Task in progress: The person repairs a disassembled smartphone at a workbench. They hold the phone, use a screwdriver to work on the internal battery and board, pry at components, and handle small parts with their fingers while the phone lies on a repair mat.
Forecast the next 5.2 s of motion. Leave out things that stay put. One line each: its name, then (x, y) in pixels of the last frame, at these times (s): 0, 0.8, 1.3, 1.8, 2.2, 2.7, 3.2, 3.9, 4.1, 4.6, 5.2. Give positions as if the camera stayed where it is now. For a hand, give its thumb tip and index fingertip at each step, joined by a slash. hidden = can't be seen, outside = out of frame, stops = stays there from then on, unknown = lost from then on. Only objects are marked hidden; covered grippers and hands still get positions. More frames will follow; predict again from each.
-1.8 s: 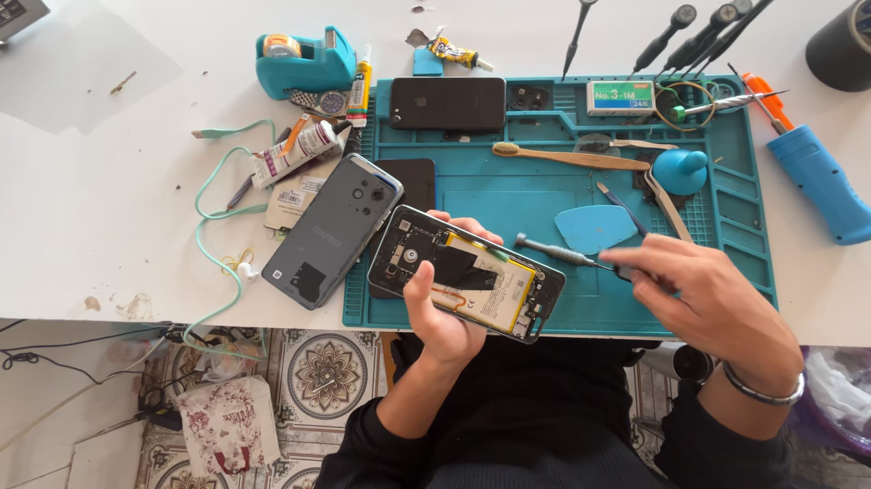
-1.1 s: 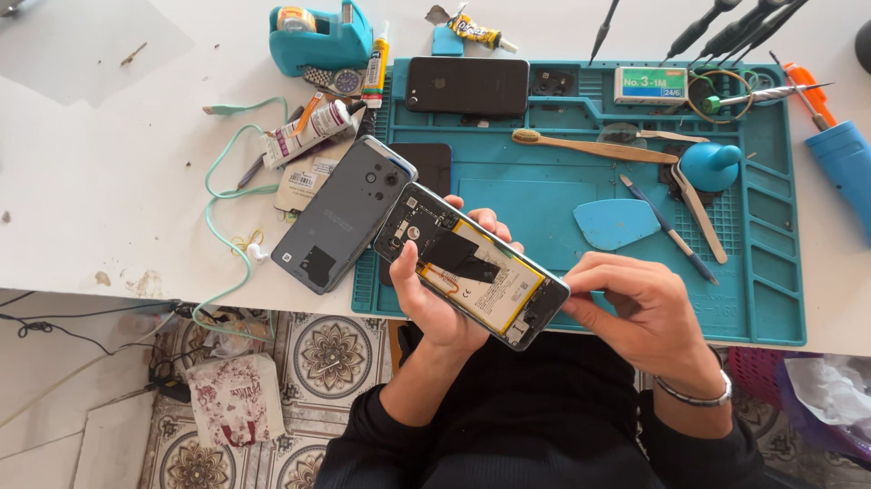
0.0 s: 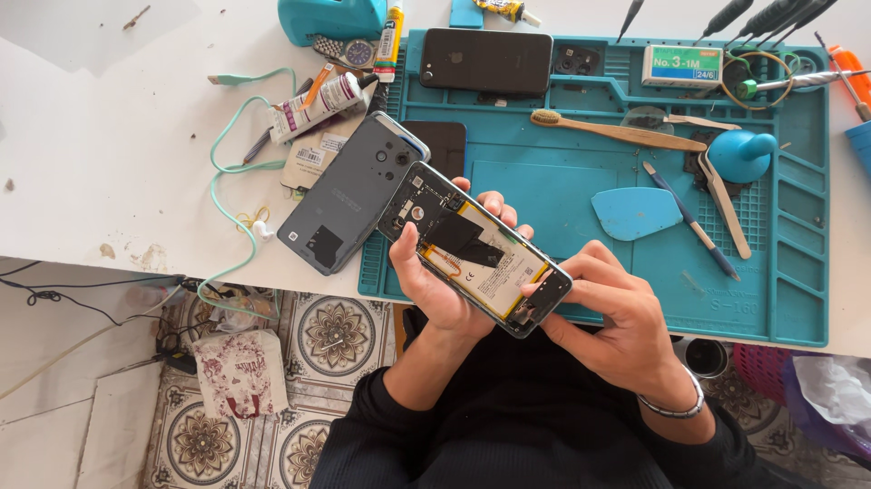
opened smartphone with exposed battery: (475, 250) (475, 250) (476, 249) (472, 259) (469, 261) (462, 265) (467, 263) (478, 258) (487, 262) (495, 251) (499, 246)
left hand: (403, 223)/(463, 182) (404, 224)/(462, 183) (404, 227)/(462, 183) (387, 240)/(450, 185) (385, 245)/(446, 189) (381, 244)/(438, 191) (391, 246)/(438, 193) (447, 260)/(447, 192) (458, 271)/(466, 190) (461, 244)/(460, 187) (447, 246)/(459, 188)
right hand: (536, 321)/(528, 292) (534, 319)/(535, 299) (536, 316)/(535, 270) (526, 332)/(540, 269) (509, 318)/(510, 331) (509, 324)/(508, 331) (534, 362)/(515, 296) (548, 304)/(577, 204) (556, 322)/(578, 219) (582, 295)/(610, 204) (589, 284)/(605, 199)

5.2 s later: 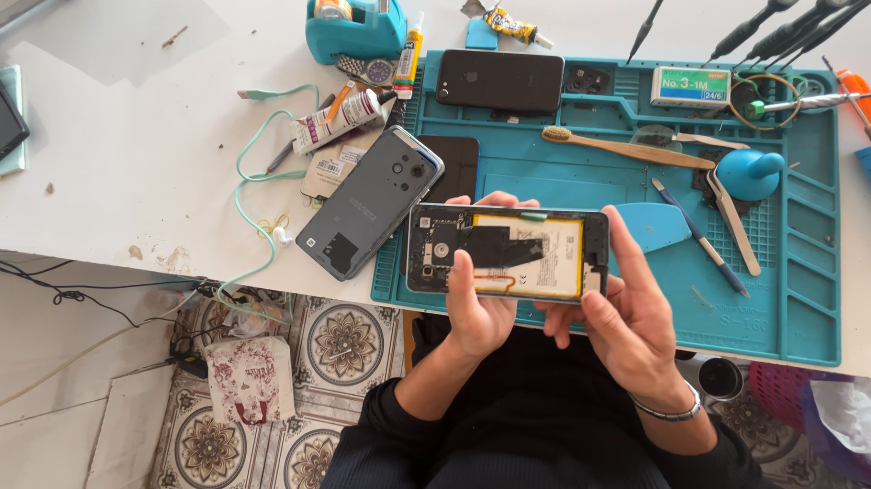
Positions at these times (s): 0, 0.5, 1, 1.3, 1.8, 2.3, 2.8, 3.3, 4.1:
opened smartphone with exposed battery: (508, 253) (561, 232) (592, 227) (599, 225) (604, 231) (601, 249) (617, 271) (615, 266) (539, 197)
left hand: (458, 250)/(471, 197) (504, 245)/(505, 172) (488, 236)/(542, 170) (500, 230)/(544, 176) (492, 221)/(547, 186) (484, 217)/(560, 199) (503, 225)/(582, 219) (501, 216)/(572, 212) (447, 217)/(465, 197)
right hand: (595, 291)/(611, 211) (663, 256)/(651, 191) (702, 251)/(682, 192) (723, 243)/(693, 190) (730, 246)/(702, 203) (746, 253)/(681, 238) (764, 259)/(685, 253) (733, 251)/(690, 259) (712, 183)/(702, 150)

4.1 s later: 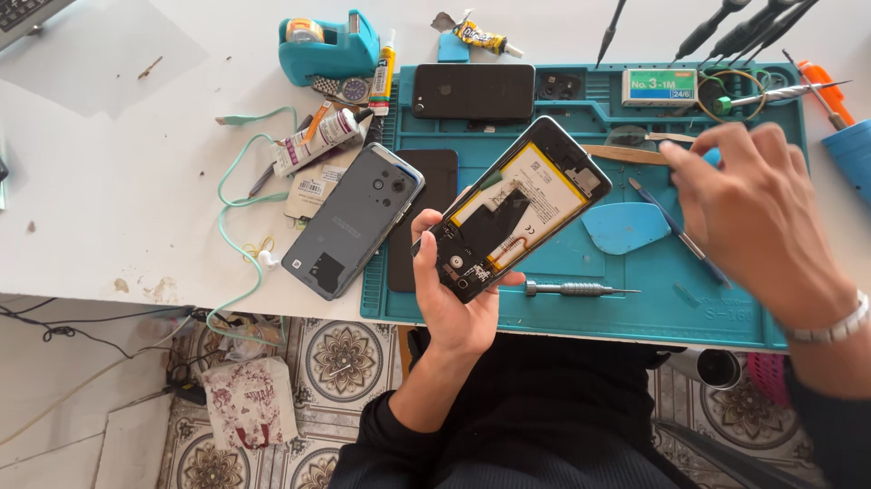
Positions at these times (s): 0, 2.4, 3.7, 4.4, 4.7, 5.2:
opened smartphone with exposed battery: (512, 209) (481, 210) (601, 269) (590, 262) (589, 263) (591, 279)
left hand: (423, 235)/(440, 213) (394, 250)/(416, 220) (530, 254)/(570, 240) (516, 238)/(556, 226) (516, 240)/(555, 227) (519, 247)/(555, 245)
right hand: (679, 184)/(666, 153) (701, 235)/(713, 245) (716, 245)/(651, 255) (600, 265)/(607, 257) (608, 271)/(615, 262) (707, 247)/(683, 239)

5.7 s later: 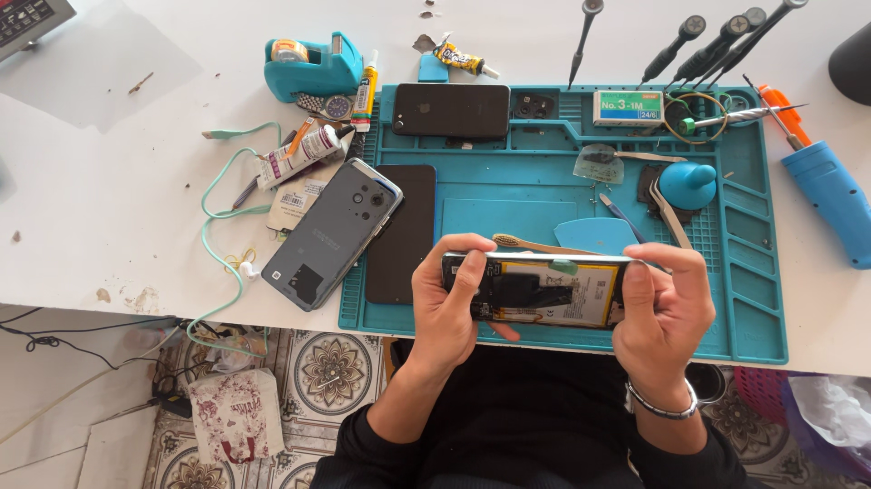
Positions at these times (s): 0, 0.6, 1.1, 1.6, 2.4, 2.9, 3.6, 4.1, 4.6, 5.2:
opened smartphone with exposed battery: (542, 289) (560, 294) (559, 299) (568, 293) (565, 306) (559, 336) (546, 346) (553, 334) (578, 296) (566, 279)
left hand: (473, 254)/(497, 247) (463, 261)/(524, 256) (506, 279)/(527, 269) (469, 267)/(519, 258) (485, 293)/(510, 281) (522, 330)/(505, 309) (470, 333)/(489, 321) (441, 319)/(497, 310) (459, 291)/(506, 262) (464, 276)/(479, 223)
right hand: (634, 266)/(636, 252) (625, 263)/(616, 280) (607, 277)/(615, 284) (613, 271)/(620, 285) (606, 306)/(629, 302) (582, 350)/(626, 336) (571, 355)/(614, 335) (583, 343)/(618, 325) (645, 301)/(646, 315) (674, 274)/(644, 274)

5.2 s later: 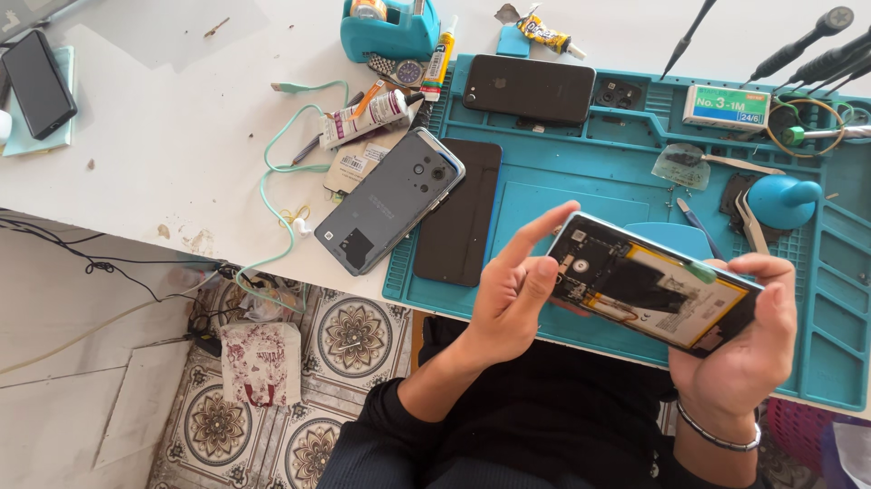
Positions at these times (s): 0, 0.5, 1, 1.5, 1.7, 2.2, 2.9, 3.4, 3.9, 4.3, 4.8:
opened smartphone with exposed battery: (653, 284) (626, 241) (621, 240) (605, 251) (605, 251) (610, 257) (611, 255) (605, 248) (616, 245) (603, 249) (574, 283)
left hand: (546, 265)/(567, 210) (526, 242)/(513, 177) (541, 259)/(505, 180) (579, 297)/(595, 278) (577, 299)/(592, 273) (580, 306)/(595, 282) (582, 305)/(596, 278) (520, 278)/(587, 265) (526, 270)/(594, 262) (538, 272)/(562, 222) (516, 261)/(540, 224)
right hand: (778, 297)/(737, 292) (707, 277)/(715, 227) (718, 277)/(704, 229) (709, 286)/(693, 234) (687, 286)/(691, 233) (688, 287)/(698, 236) (654, 288)/(683, 234) (659, 285)/(689, 224) (723, 293)/(705, 219) (707, 299)/(697, 228) (612, 352)/(675, 244)

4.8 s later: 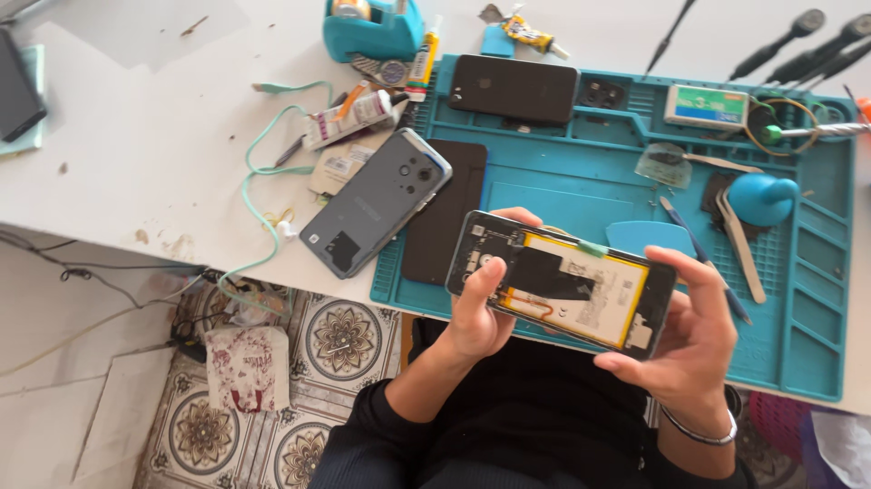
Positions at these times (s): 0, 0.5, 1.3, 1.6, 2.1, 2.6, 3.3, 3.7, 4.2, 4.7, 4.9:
opened smartphone with exposed battery: (561, 285) (575, 270) (493, 282) (435, 279) (560, 289) (576, 282) stops
silver precision screwdriver: hidden hidden (622, 261) (678, 244) (639, 295) (645, 282) (673, 246) (707, 246) (826, 260) (751, 238) (720, 242)
bamboo toothbrush: hidden hidden (608, 243) (667, 226) (687, 229) (703, 220) (672, 219) (707, 216) (718, 239) stops
blue plastic pry card: (651, 240) (651, 240) (651, 240) (651, 240) (651, 240) (651, 240) (651, 240) (670, 241) (766, 251) (772, 233) (765, 227)
left hand: (502, 264)/(526, 226) (449, 243)/(507, 185) (362, 261)/(438, 222) (312, 253)/(392, 214) (502, 273)/(505, 210) (556, 311)/(534, 217) (588, 341)/(567, 246) (591, 336)/(582, 250) (607, 326)/(587, 248) (631, 327)/(604, 260) (630, 328)/(602, 262)
right hand: (599, 353)/(659, 244) (588, 342)/(665, 240) (611, 274)/(622, 254) (665, 250)/(686, 242) (598, 339)/(627, 252) (617, 326)/(647, 242) (656, 253)/(664, 205) (671, 243)/(701, 237) (785, 246)/(821, 246) (744, 234)/(768, 224) (709, 235)/(730, 225)

